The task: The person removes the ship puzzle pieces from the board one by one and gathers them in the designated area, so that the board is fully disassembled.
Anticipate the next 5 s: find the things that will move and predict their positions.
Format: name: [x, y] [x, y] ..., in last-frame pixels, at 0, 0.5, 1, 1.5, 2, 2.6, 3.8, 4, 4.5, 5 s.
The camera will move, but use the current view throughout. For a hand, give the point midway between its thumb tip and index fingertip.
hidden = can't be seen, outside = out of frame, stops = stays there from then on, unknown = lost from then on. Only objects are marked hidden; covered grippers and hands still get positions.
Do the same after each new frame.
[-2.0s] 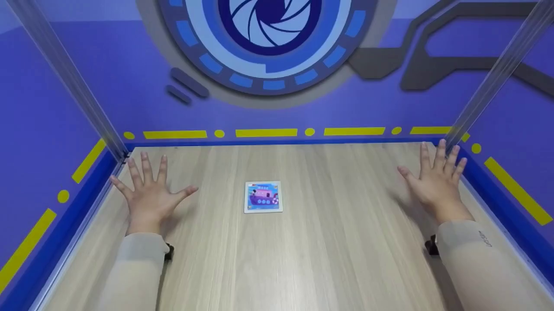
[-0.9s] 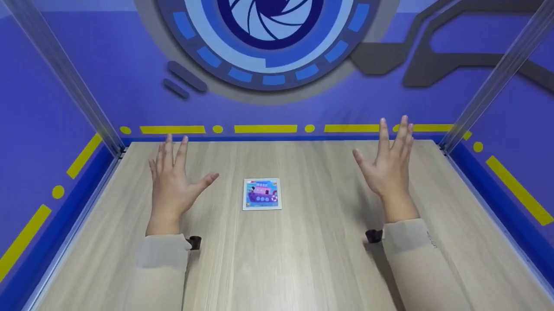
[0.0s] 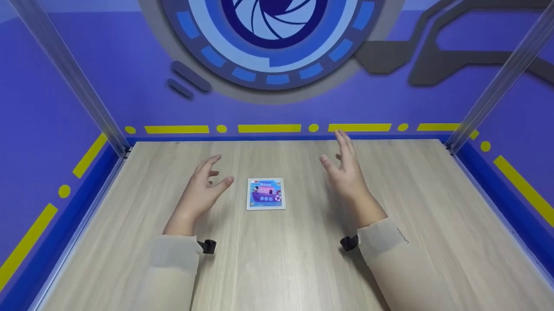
ship puzzle board: [266, 194] [266, 194] [266, 194] [266, 193] [266, 194] [271, 196] [290, 207] stops
left hand: [229, 169] [240, 178] [249, 189] [253, 198] [254, 202] [258, 205] [275, 216] [276, 216] stops
right hand: [330, 146] [304, 166] [293, 182] [286, 200] [286, 206] [292, 209] [297, 205] [296, 200] [284, 201] [285, 204]

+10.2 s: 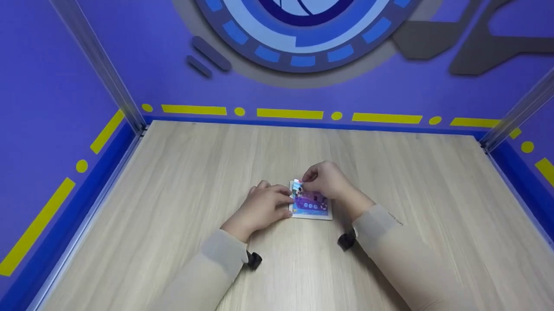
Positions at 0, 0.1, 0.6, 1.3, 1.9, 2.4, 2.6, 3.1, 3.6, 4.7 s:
blue and white corner puzzle piece: [298, 186] [298, 185] [305, 178] [312, 167] [334, 162] [349, 161] [351, 160] [351, 161] [349, 161] hidden
right hand: [305, 187] [305, 186] [312, 179] [323, 168] [343, 163] [357, 161] [358, 161] [358, 161] [358, 160] [330, 162]

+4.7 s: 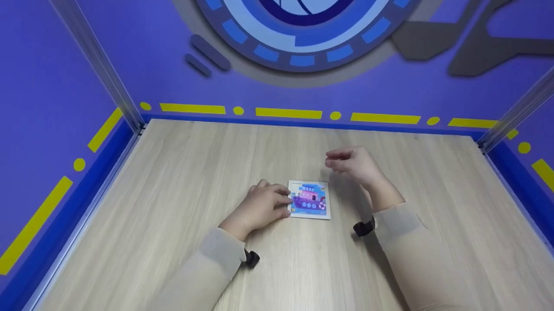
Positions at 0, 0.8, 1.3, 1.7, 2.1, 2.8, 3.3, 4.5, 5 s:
blue and pink ship-top puzzle piece: [308, 189] [308, 189] [308, 189] [307, 188] [307, 188] [309, 188] [309, 188] [308, 186] [311, 175]
right hand: [329, 162] [308, 189] [306, 192] [306, 192] [309, 190] [311, 192] [313, 192] [314, 184] [319, 173]

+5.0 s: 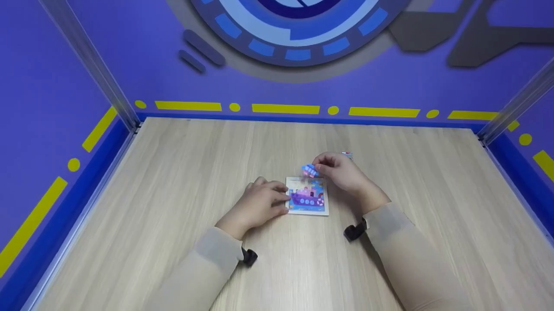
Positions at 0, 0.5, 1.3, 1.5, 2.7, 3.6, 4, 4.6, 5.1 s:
blue and pink ship-top puzzle piece: [309, 171] [316, 171] [316, 170] [316, 168] [365, 157] stops
right hand: [317, 169] [323, 169] [326, 167] [328, 165] [375, 153] [374, 154] [375, 153] [369, 148] [340, 154]

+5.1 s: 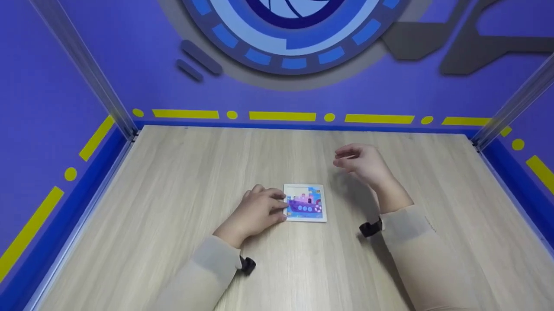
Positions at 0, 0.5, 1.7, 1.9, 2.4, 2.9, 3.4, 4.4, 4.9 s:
light blue corner puzzle piece: [315, 193] [315, 193] [315, 193] [315, 193] [315, 192] [315, 191] [313, 190] [316, 181] [323, 171]
right hand: [337, 161] [321, 179] [318, 194] [318, 194] [319, 191] [318, 191] [318, 192] [322, 180] [331, 172]

